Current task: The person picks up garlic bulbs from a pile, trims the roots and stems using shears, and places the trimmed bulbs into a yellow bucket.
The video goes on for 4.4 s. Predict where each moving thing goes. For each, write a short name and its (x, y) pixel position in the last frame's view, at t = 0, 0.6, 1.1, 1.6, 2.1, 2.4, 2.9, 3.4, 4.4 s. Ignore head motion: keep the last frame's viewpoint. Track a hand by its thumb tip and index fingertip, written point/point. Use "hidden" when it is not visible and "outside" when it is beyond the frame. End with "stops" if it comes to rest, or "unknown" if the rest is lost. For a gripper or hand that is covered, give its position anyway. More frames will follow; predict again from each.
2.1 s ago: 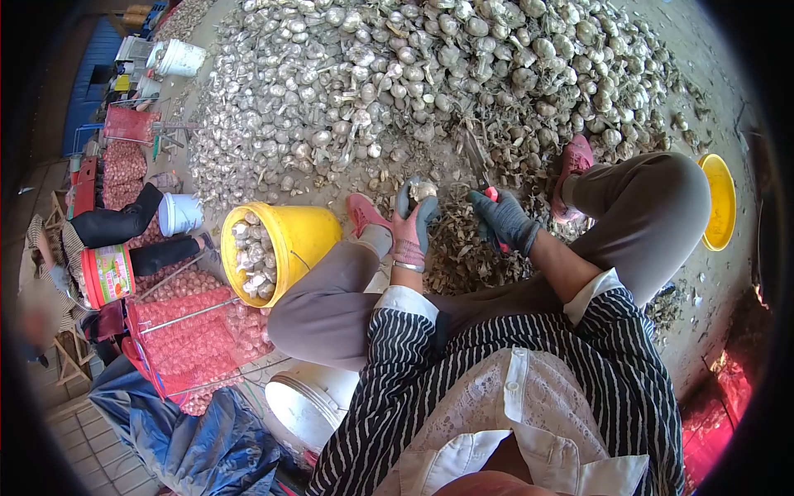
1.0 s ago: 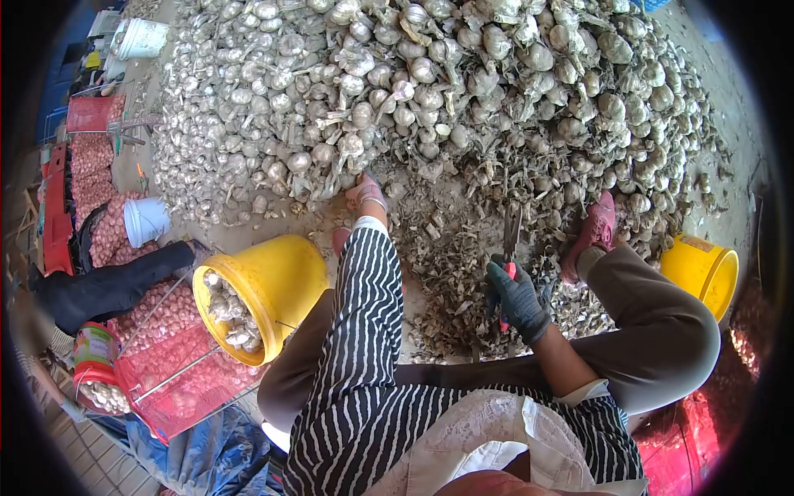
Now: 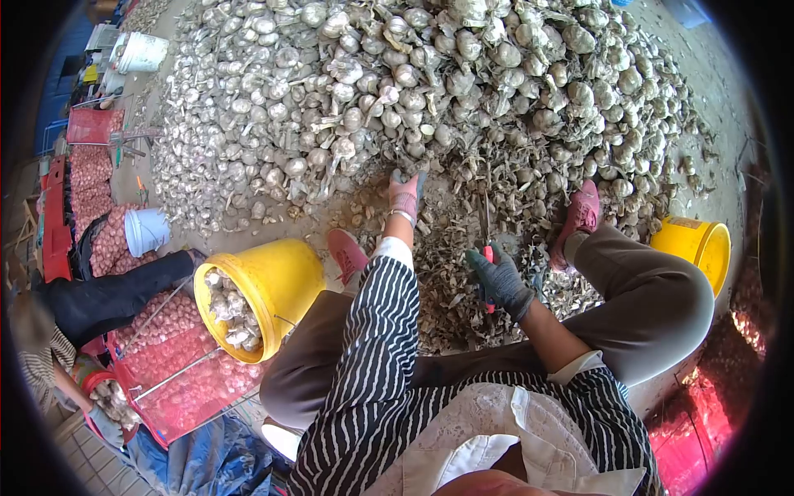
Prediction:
red-handled shears: (486, 246) (490, 244) (485, 267) (463, 293) (480, 289) (480, 294) (512, 255) (503, 248) (468, 300)
garlic bulb: hidden (449, 211) (421, 260) (424, 266) (459, 297) (327, 313) hidden hidden hidden
left hand: (415, 172)/(400, 170) (458, 220)/(438, 208) (406, 266)/(421, 255) (447, 280)/(410, 252) (470, 313)/(454, 280) (328, 331)/(318, 299) (447, 188)/(434, 176) (475, 243)/(456, 210) (448, 286)/(420, 262)
right hand: (469, 254)/(473, 253) (487, 262)/(503, 244) (470, 288)/(476, 277) (475, 309)/(486, 262) (479, 296)/(486, 289) (479, 309)/(491, 302) (491, 259)/(488, 264) (484, 254)/(482, 251) (476, 324)/(489, 289)

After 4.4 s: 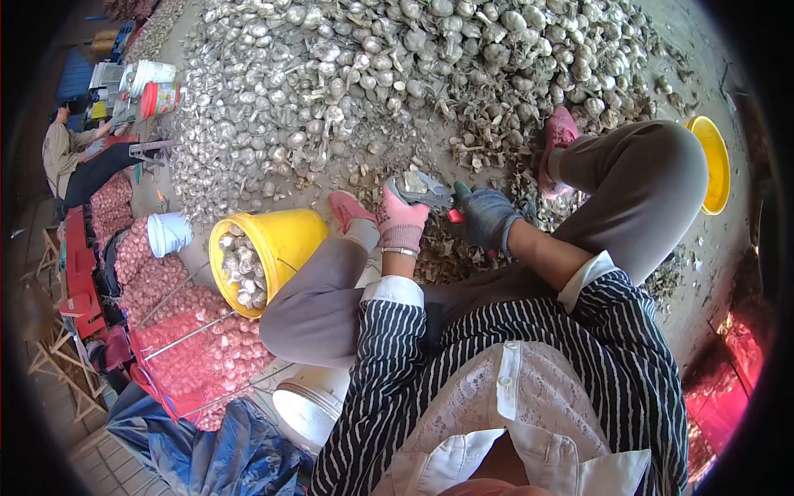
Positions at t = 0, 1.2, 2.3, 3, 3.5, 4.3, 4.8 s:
red-handled shears: (445, 205) (455, 200) (460, 176) (463, 161) (449, 159) (462, 177) (455, 191)
garlic bulb: (413, 185) (383, 187) hidden hidden hidden hidden hidden
garlic bulb: hidden hidden hidden (398, 113) (414, 143) (393, 173) (414, 176)
left hand: (427, 199)/(398, 182) (359, 185)/(373, 176) (258, 254)/(259, 224) (403, 117)/(386, 114) (429, 151)/(410, 130) (393, 171)/(394, 165) (399, 177)/(417, 169)
right hand: (457, 227)/(466, 194) (456, 222)/(462, 210) (442, 190)/(445, 197) (450, 169)/(454, 176) (457, 173)/(467, 145) (458, 193)/(464, 191) (448, 210)/(461, 212)

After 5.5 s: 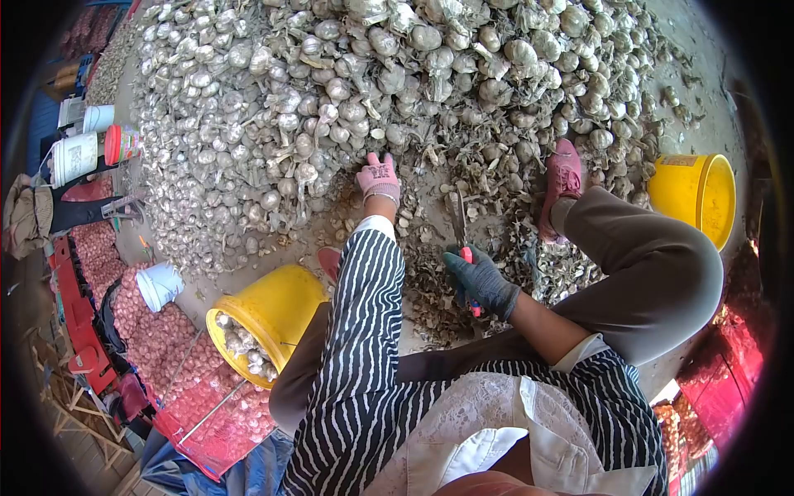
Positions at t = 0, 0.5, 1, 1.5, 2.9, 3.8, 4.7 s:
red-handled shears: (464, 246) (455, 243) (459, 288) (461, 282) (448, 282) (469, 252) (437, 245)
garlic bulb: (401, 251) (395, 238) (415, 318) (417, 317) hidden hidden hidden
garlic bulb: hidden (382, 209) (411, 284) (419, 282) (411, 299) (220, 383) hidden
left hand: (389, 175)/(384, 157) (383, 217)/(378, 202) (414, 299)/(409, 270) (420, 296)/(422, 268) (385, 279)/(399, 273) (260, 367)/(248, 332) (334, 214)/(336, 203)
right hand: (446, 258)/(448, 258) (454, 259)/(464, 230) (473, 305)/(473, 272) (476, 297)/(473, 273) (459, 295)/(459, 272) (452, 266)/(454, 270) (437, 265)/(449, 228)

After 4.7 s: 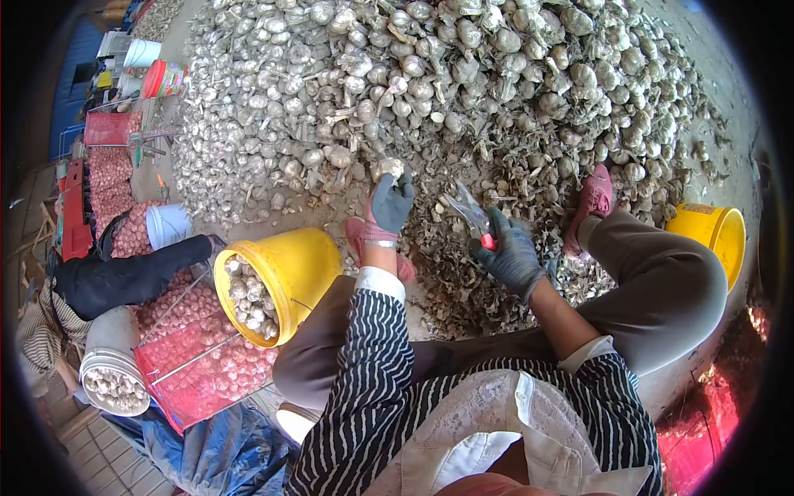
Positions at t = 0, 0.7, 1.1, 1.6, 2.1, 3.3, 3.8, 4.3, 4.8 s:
red-handled shears: (480, 227) (489, 270) (490, 264) (485, 271) (498, 241) (484, 264) (480, 274) (474, 271) (487, 265)
garlic bulb: (390, 170) (450, 263) (417, 243) (449, 253) (399, 204) (449, 283) (447, 297) (446, 291) (459, 302)
garlic bulb: hidden hidden hidden hidden hidden (434, 247) (441, 258) (438, 253) (457, 270)
left hand: (387, 176)/(391, 167) (465, 277)/(453, 249) (412, 249)/(418, 235) (436, 267)/(442, 250) (386, 177)/(394, 175) (436, 253)/(450, 253) (437, 261)/(455, 262) (451, 265)/(432, 240) (468, 279)/(457, 254)
right hand: (477, 244)/(493, 214) (499, 289)/(502, 271) (485, 282)/(493, 266) (478, 292)/(488, 275) (477, 250)/(479, 248) (477, 281)/(485, 275) (475, 292)/(482, 274) (486, 282)/(494, 246) (501, 283)/(503, 270)

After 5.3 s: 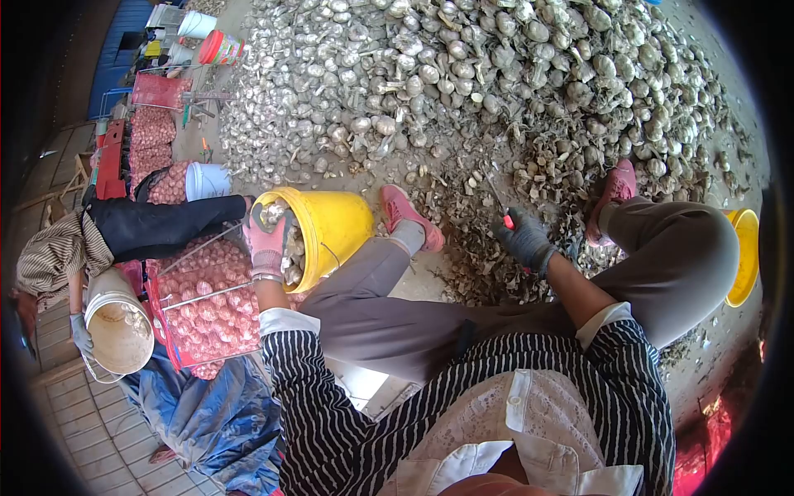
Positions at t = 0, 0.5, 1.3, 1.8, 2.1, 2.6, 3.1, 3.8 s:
red-handled shears: (504, 212) (503, 206) (504, 203) (510, 243) (512, 240) (505, 232) (509, 230) (508, 215)
garlic bulb: (386, 125) (385, 125) (467, 182) (477, 223) (477, 226) (444, 199) (465, 216) hidden
left hand: (284, 215)/(262, 202) (390, 131)/(368, 117) (481, 195)/(459, 163) (493, 241)/(476, 214) (489, 239)/(477, 219) (446, 209)/(450, 193) (452, 204)/(469, 202) (398, 155)/(398, 159)
right hand: (494, 223)/(501, 220) (492, 215)/(502, 214) (513, 222)/(526, 181) (515, 260)/(524, 239) (524, 254)/(526, 241) (494, 250)/(503, 242) (498, 247)/(505, 249) (494, 221)/(504, 228)

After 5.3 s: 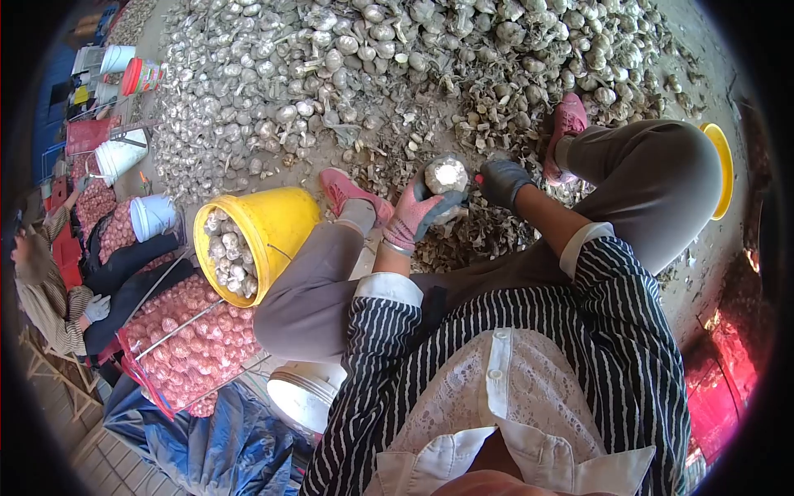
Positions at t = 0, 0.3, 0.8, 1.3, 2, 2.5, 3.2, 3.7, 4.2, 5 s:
red-handled shears: (478, 179) (461, 180) (466, 187) (470, 162) (465, 156) (464, 133) (467, 193) (471, 176) (464, 185) (473, 156)
garlic bulb: hidden (409, 185) (427, 203) (242, 239) hidden hidden hidden hidden hidden hidden
garlic bulb: (447, 176) (387, 153) (414, 167) (218, 216) hidden hidden hidden hidden hidden hidden
garlic bulb: hidden hidden hidden hidden (337, 61) (398, 104) (432, 179) (415, 165) (419, 177) hidden
left hand: (444, 198)/(440, 165) (392, 165)/(401, 152) (403, 174)/(424, 164) (227, 224)/(221, 215) (345, 71)/(323, 50) (404, 110)/(402, 103) (454, 190)/(431, 168) (421, 174)/(413, 150) (410, 189)/(417, 166) (324, 117)/(313, 111)
right hand: (488, 189)/(492, 183) (454, 195)/(465, 190) (458, 204)/(468, 192) (452, 177)/(455, 177) (448, 167)/(451, 165) (461, 147)/(473, 123) (479, 209)/(483, 189) (468, 190)/(475, 188) (453, 199)/(461, 207) (452, 165)/(454, 169)

